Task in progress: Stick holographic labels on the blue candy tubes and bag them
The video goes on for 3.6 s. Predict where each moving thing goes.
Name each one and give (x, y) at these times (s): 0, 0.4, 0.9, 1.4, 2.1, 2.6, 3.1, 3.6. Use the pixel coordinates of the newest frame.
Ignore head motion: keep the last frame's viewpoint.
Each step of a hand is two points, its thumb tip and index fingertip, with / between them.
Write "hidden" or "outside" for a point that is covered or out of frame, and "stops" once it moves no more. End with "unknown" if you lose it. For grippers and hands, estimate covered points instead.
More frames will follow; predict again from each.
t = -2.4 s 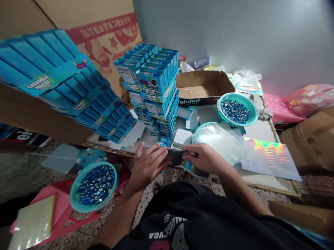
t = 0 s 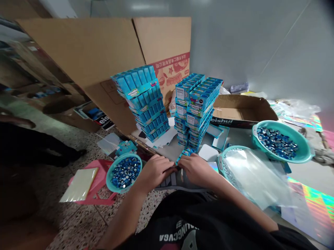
holographic label sheet: (177, 177) (179, 171) (178, 173) (177, 167) (256, 171) (254, 175) (253, 179) (252, 184)
small holographic label strip: hidden hidden hidden hidden (168, 159) (158, 170) (135, 173) (179, 162)
left hand: (176, 170)/(173, 170) (170, 166)/(177, 160) (168, 169)/(172, 163) (172, 177)/(175, 178) (170, 157)/(167, 153) (160, 179)/(160, 162) (138, 178)/(141, 174) (176, 162)/(177, 166)
right hand: (183, 167)/(181, 170) (179, 161)/(175, 166) (179, 164)/(169, 165) (183, 160)/(177, 160) (247, 168)/(258, 165) (157, 170)/(157, 172) (133, 172)/(137, 173) (181, 161)/(186, 162)

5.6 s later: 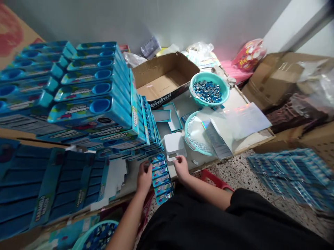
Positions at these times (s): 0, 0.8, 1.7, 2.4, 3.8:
holographic label sheet: (217, 139) (214, 137) (147, 226) outside outside
left hand: (152, 164)/(149, 163) (149, 190)/(147, 183) outside unknown
right hand: (175, 154)/(175, 155) (225, 150)/(217, 145) outside/(163, 234) outside outside

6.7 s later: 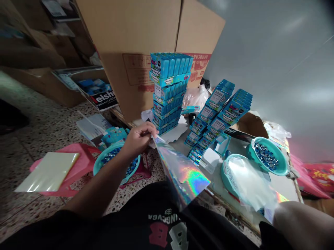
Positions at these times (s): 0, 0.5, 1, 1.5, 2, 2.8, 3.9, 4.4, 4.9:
holographic label sheet: (180, 174) (161, 161) (188, 177) (205, 197) (208, 204) (225, 210) (236, 173) (237, 161) (236, 159)
small holographic label strip: hidden hidden hidden hidden hidden hidden (276, 198) (293, 201) (224, 158)
left hand: (156, 134)/(155, 139) (163, 130)/(154, 132) (202, 147)/(203, 150) (223, 161)/(222, 162) (225, 167)/(226, 168) (240, 199)/(231, 194) (247, 173)/(244, 173) (253, 178)/(246, 166) (224, 157)/(216, 156)

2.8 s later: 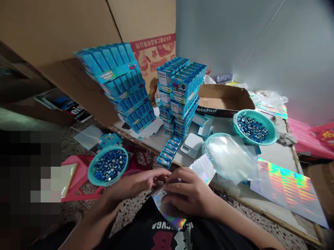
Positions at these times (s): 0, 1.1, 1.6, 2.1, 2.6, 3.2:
holographic label sheet: (184, 191) (215, 153) (218, 141) stops
small holographic label strip: hidden (235, 171) (251, 171) (192, 141) (176, 137) (178, 140)
left hand: (156, 180)/(173, 176) (209, 152)/(210, 151) (224, 155)/(219, 144) (189, 140)/(188, 141) (175, 135)/(175, 138) (175, 138)/(175, 138)
right hand: (165, 200)/(162, 191) (228, 172)/(224, 169) (260, 169)/(259, 168) (195, 139)/(195, 142) (180, 135)/(180, 138) (181, 139)/(181, 142)

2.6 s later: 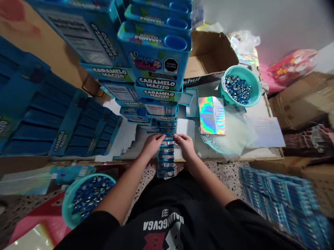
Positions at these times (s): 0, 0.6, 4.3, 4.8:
right hand: (175, 134)/(175, 136) (173, 134)/(174, 137) (224, 134)/(222, 133) (220, 135)/(223, 128)

